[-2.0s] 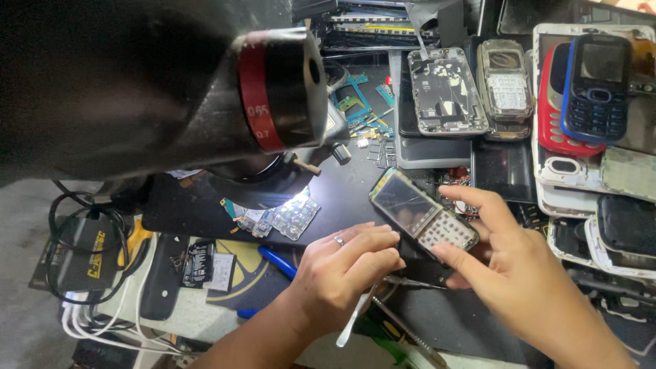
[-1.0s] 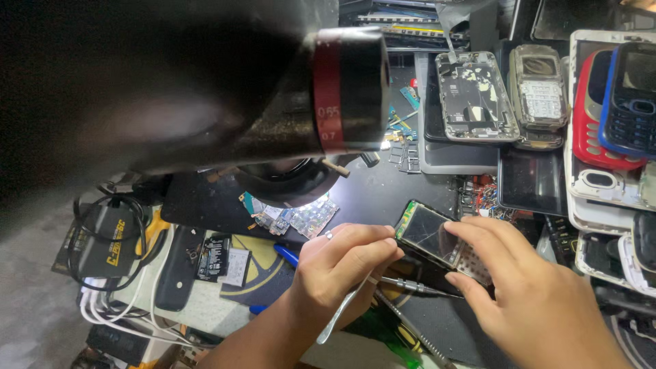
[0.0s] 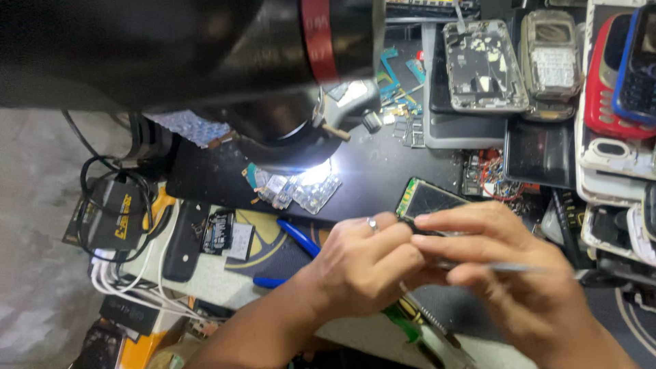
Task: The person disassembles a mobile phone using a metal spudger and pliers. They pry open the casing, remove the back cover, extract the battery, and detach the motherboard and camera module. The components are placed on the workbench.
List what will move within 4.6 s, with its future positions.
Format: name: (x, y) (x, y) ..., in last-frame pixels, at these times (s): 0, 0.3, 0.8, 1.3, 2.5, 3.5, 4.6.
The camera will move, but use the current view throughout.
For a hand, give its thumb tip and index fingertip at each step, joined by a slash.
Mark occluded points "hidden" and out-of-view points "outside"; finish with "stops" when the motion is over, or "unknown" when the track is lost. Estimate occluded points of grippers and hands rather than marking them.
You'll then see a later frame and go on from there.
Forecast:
phone motherboard with cracked screen: (443, 206) (443, 206) (443, 206) (443, 206) (444, 237) (453, 235) (461, 239)
metal spudger: (507, 268) (492, 259) (473, 248) hidden (449, 261) stops
red-capped precision screwdriver: (414, 261) (415, 263) (435, 247) (366, 232) (414, 184) (461, 160) (460, 163)
left hand: (438, 274)/(416, 263) (408, 271)/(388, 266) (414, 266)/(402, 264) (366, 267)/(339, 230) (433, 193)/(409, 172) (440, 190)/(452, 149) (454, 186)/(466, 148)
right hand: (462, 284)/(439, 250) (608, 201)/(565, 226) (474, 254)/(452, 238) (503, 225)/(489, 229) (444, 272)/(441, 207) (444, 274)/(441, 219) (447, 273)/(451, 225)

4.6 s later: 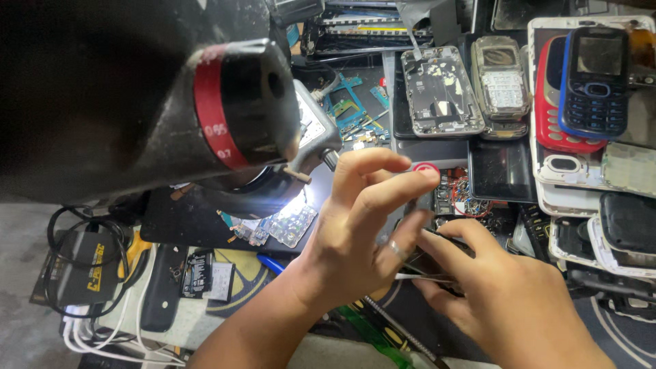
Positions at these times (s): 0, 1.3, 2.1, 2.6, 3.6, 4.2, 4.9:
phone motherboard with cracked screen: (435, 258) (427, 256) (438, 243) (438, 243) (413, 240) (419, 242) (412, 248)
metal spudger: (428, 277) (428, 277) (434, 283) (427, 269) (415, 245) (420, 241) (420, 242)
red-capped precision screwdriver: (418, 191) (419, 190) (396, 216) (378, 223) (381, 225) (346, 257) (319, 246)
left hand: (418, 211)/(419, 178) (417, 216)/(414, 183) (413, 234)/(379, 211) (394, 230)/(336, 220) (387, 222)/(400, 195) (377, 235)/(355, 239) (314, 250)/(329, 231)
right hand: (428, 292)/(427, 243) (429, 294)/(427, 245) (428, 269)/(425, 236) (472, 244)/(459, 204) (402, 260)/(420, 213) (401, 260)/(427, 214) (403, 259)/(425, 218)

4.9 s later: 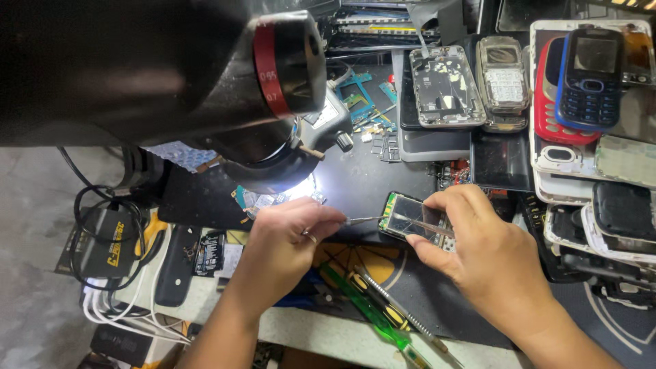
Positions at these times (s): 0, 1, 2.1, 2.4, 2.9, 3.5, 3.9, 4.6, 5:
phone motherboard with cracked screen: (422, 223) (435, 219) (428, 226) (429, 228) (416, 232) (415, 253) (423, 258) (440, 253) (457, 200)
black phone back housing: (398, 236) hidden (414, 245) (414, 245) (391, 232) (388, 251) (385, 257) (389, 250) (440, 198)
metal spudger: (428, 227) (419, 231) (351, 217) (360, 224) (342, 217) (340, 203) (321, 261) (327, 255) (365, 278)
red-capped precision screwdriver: (333, 223) (407, 280) stops
left hand: (328, 228)/(343, 211) (412, 257)/(406, 205) (386, 218)/(361, 205) (390, 219)/(366, 210) (377, 221)/(354, 209) (363, 214)/(336, 189) (352, 266)/(316, 249) (317, 273)/(323, 242) (371, 293)/(321, 284)
right hand: (412, 241)/(435, 204) (444, 244)/(422, 220) (423, 256)/(429, 192) (425, 258)/(446, 172) (434, 255)/(430, 211) (430, 269)/(408, 226) (422, 284)/(414, 226) (424, 281)/(428, 223) (429, 248)/(478, 172)

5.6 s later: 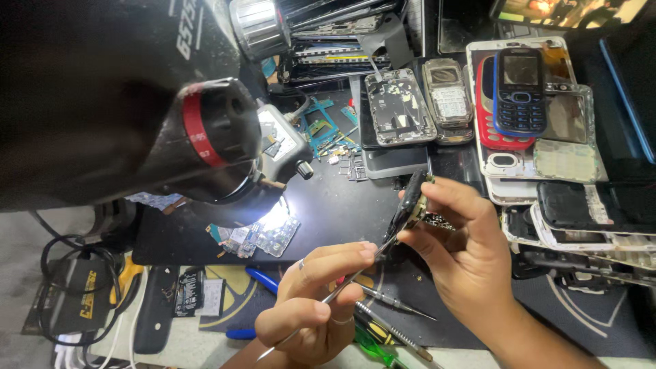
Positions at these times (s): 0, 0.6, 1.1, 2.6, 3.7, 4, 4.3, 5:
phone motherboard with cracked screen: (414, 211) (418, 214) (416, 215) (433, 223) (433, 274) (434, 274) stops
black phone back housing: (404, 208) (403, 211) (397, 202) (352, 208) (403, 249) (575, 180) (616, 150) (575, 128)
metal spudger: (333, 295) (342, 293) (375, 246) (383, 250) hidden hidden hidden (505, 238)
left hand: (357, 294)/(315, 297) (367, 278)/(331, 291) (376, 247)/(369, 233) (405, 279)/(393, 244) (384, 276)/(397, 251) (484, 276)/(545, 243) (580, 222)/(590, 210) (490, 206)/(501, 190)
right hand: (406, 235)/(431, 192) (424, 214)/(443, 175) (431, 207)/(441, 171) (455, 204)/(445, 164) (428, 220)/(395, 202) (390, 271)/(369, 259) (384, 260)/(371, 274) (416, 235)/(400, 217)

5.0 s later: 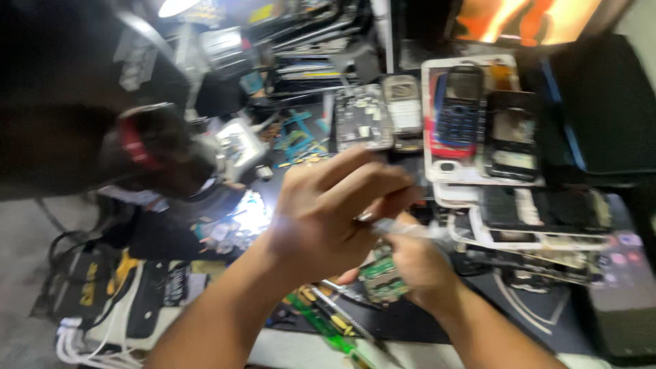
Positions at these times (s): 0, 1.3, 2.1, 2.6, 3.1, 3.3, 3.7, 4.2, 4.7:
phone motherboard with cracked screen: (381, 269) (366, 252) (381, 253) (380, 249) stops
metal spudger: (405, 230) (285, 279) (278, 269) (290, 293) (313, 332) hidden hidden hidden hidden
cream two-ring camera module frame: hidden (349, 218) (363, 216) (365, 214) (366, 212) (368, 213) (367, 214) (370, 214) (352, 209)
left hand: (395, 203)/(401, 190) (325, 256)/(316, 241) (304, 253)/(298, 240) (329, 259)/(316, 252) (350, 282)/(351, 260) (362, 285)/(353, 271) (364, 287)/(354, 286) (362, 289)/(350, 286) (360, 293)/(349, 286)
right hand: (361, 232)/(351, 217) (383, 191)/(335, 197) (388, 199)/(351, 206) (392, 196)/(352, 197) (406, 191)/(354, 195) (392, 198)/(355, 200) (396, 200)/(358, 202) (399, 201)/(360, 199) (397, 206)/(356, 210)

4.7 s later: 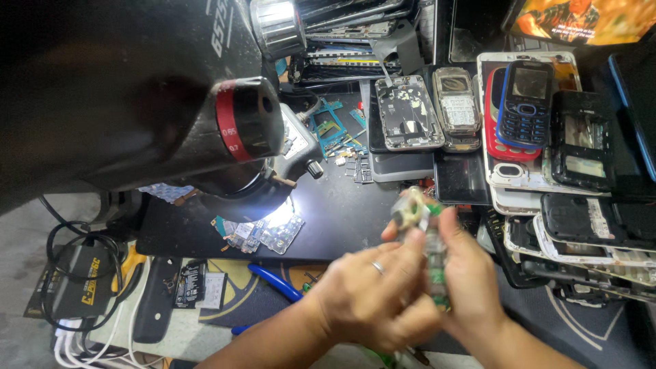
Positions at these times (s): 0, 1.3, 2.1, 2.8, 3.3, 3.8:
phone motherboard with cracked screen: (435, 252) (425, 263) (418, 257) (420, 257) (422, 255) (414, 253)
metal spudger: hidden (366, 270) (345, 245) (342, 245) (348, 254) (367, 266)
cream two-ring camera module frame: (409, 209) (391, 211) (369, 217) (367, 213) (371, 220) (352, 205)
left hand: (429, 305)/(419, 297) (382, 231)/(383, 198) (385, 226)/(375, 212) (378, 230)/(372, 222) (386, 240)/(380, 218) (370, 230)/(373, 209)
right hand: (455, 208)/(402, 210) (438, 209)/(393, 224) (440, 207)/(396, 218) (440, 207)/(404, 210) (432, 220)/(415, 217) (428, 221)/(412, 199)

